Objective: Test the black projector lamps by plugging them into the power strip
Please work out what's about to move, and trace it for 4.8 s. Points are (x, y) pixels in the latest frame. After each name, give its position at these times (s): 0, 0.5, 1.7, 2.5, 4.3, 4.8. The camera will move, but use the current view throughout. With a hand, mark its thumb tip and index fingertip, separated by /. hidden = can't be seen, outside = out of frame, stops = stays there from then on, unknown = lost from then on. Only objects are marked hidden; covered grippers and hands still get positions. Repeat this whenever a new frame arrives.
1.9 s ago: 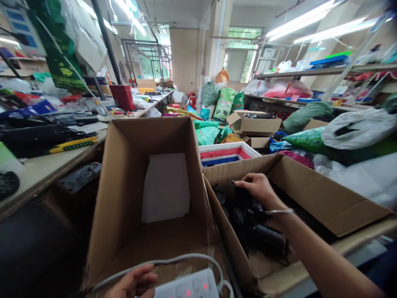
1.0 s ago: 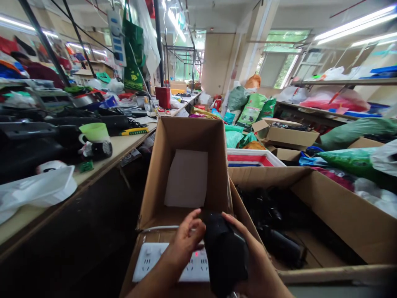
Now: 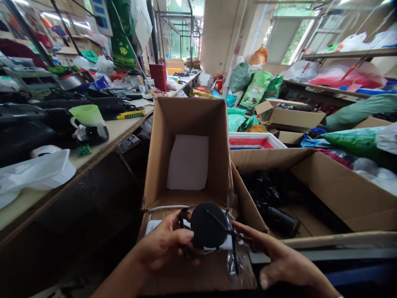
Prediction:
black projector lamp: (207, 226) (185, 209) (179, 197) (191, 193) (192, 210) outside
left hand: (195, 235)/(196, 218) (171, 220)/(171, 201) (173, 209)/(168, 199) (182, 207)/(175, 198) unknown
right hand: (260, 285)/(236, 222) (231, 220)/(227, 222) (222, 230)/(217, 233) (220, 232)/(218, 232) (223, 232)/(223, 236) outside

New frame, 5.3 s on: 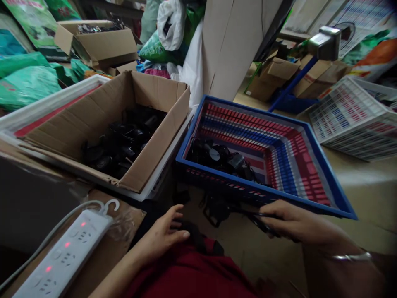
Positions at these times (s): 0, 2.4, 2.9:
black projector lamp: hidden (89, 128) (51, 236)
right hand: (259, 222)/(269, 237) (90, 119)/(108, 125) (4, 260)/(55, 242)

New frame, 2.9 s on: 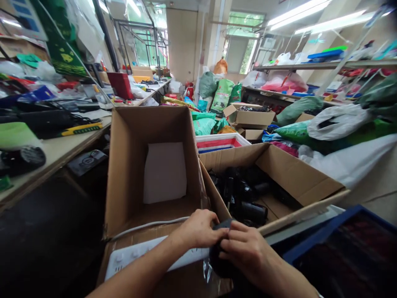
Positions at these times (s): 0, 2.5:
black projector lamp: (223, 250) (63, 196)
left hand: (228, 232)/(222, 231) (21, 249)/(23, 232)
right hand: (219, 250)/(226, 260) (198, 233)/(202, 241)

